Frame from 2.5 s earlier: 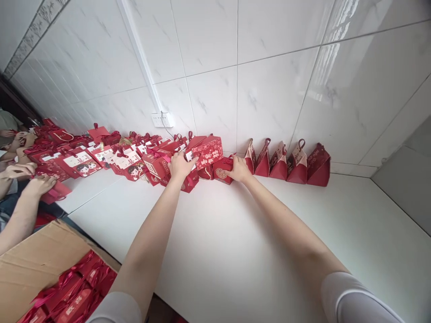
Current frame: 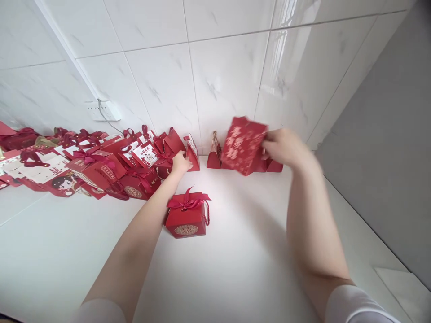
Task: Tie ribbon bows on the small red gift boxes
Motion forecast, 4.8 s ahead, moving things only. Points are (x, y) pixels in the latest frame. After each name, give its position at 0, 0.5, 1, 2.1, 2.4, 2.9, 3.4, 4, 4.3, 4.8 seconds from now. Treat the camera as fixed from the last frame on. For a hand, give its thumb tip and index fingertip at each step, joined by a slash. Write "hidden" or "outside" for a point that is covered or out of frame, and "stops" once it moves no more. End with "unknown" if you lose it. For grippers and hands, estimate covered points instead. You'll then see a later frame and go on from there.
red gift box with gold emblem and ribbon bow: (187, 215) (187, 215) (187, 215) (191, 227) (191, 230) (190, 225) (190, 236) (198, 240) stops
large red triangular gift box with gold print: (244, 145) (259, 151) (274, 157) stops
red gift box with gold cord handle: (164, 169) (169, 169) (173, 170) stops
left hand: (192, 155)/(188, 153) (189, 164)/(188, 159) (176, 170)/(170, 163) (180, 204)/(184, 199) (187, 238)/(181, 223) (179, 210)/(179, 223) (187, 216)/(171, 227) (201, 237)/(181, 237) (200, 244)/(181, 243) (200, 252)/(186, 241)

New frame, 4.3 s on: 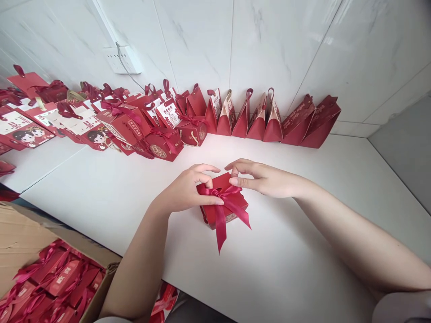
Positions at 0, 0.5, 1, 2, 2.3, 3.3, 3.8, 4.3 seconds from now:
red gift box with gold emblem and ribbon bow: (222, 201) (225, 202) (226, 200) (226, 208) (227, 209) (228, 209) (230, 210) (232, 210)
left hand: (225, 202)/(205, 199) (225, 209)/(210, 198) (213, 224)/(207, 239) (210, 220)/(211, 211) (217, 210)/(214, 227) (219, 214)/(211, 226) (224, 210)/(225, 206) (223, 212)/(232, 215)
right hand: (232, 182)/(236, 185) (234, 186)/(244, 198) (235, 188)/(245, 201) (239, 200)/(245, 210) unknown

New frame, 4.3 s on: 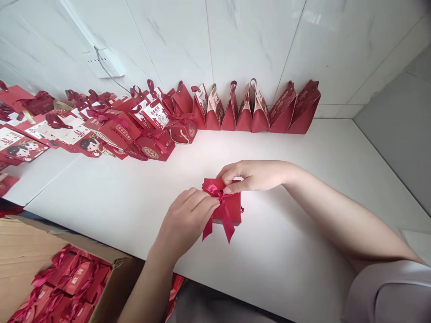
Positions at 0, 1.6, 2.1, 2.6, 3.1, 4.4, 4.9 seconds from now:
red gift box with gold emblem and ribbon bow: (223, 201) (224, 201) (223, 203) (225, 204) (228, 204) (230, 197) (233, 198)
left hand: (210, 204)/(218, 205) (201, 221)/(206, 230) (198, 232)/(191, 250) (208, 234)/(198, 254) (212, 215)/(209, 239) (195, 201)/(199, 211) (232, 190)/(231, 190)

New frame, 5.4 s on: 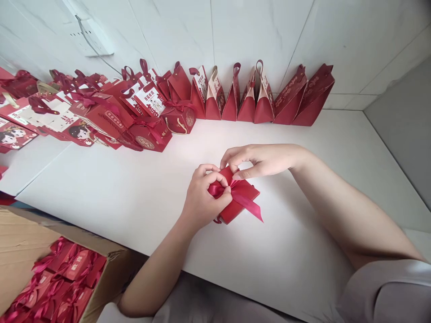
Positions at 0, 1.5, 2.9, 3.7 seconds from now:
red gift box with gold emblem and ribbon bow: (233, 195) (224, 192) (226, 199) (227, 203)
left hand: (225, 189)/(227, 189) (213, 175)/(205, 192) (213, 179)/(206, 198) (228, 199)/(207, 200)
right hand: (237, 180)/(244, 181) (235, 227)/(244, 247) (250, 215)/(267, 229) (252, 215)/(274, 233)

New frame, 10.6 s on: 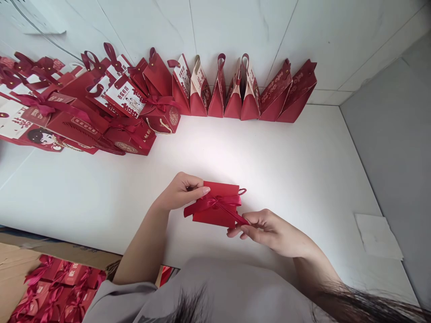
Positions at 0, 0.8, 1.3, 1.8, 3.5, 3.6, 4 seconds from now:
left hand: (208, 188)/(191, 200) (213, 191)/(197, 202) (213, 198)/(199, 202) (216, 210)/(201, 201) (202, 220)/(197, 232) (201, 218)/(196, 230) (202, 208)/(198, 219)
right hand: (241, 228)/(232, 237) (238, 223)/(240, 243) (247, 211)/(248, 230) (235, 224)/(245, 239) (235, 213)/(242, 213) (234, 215)/(239, 212) (246, 194)/(243, 211)

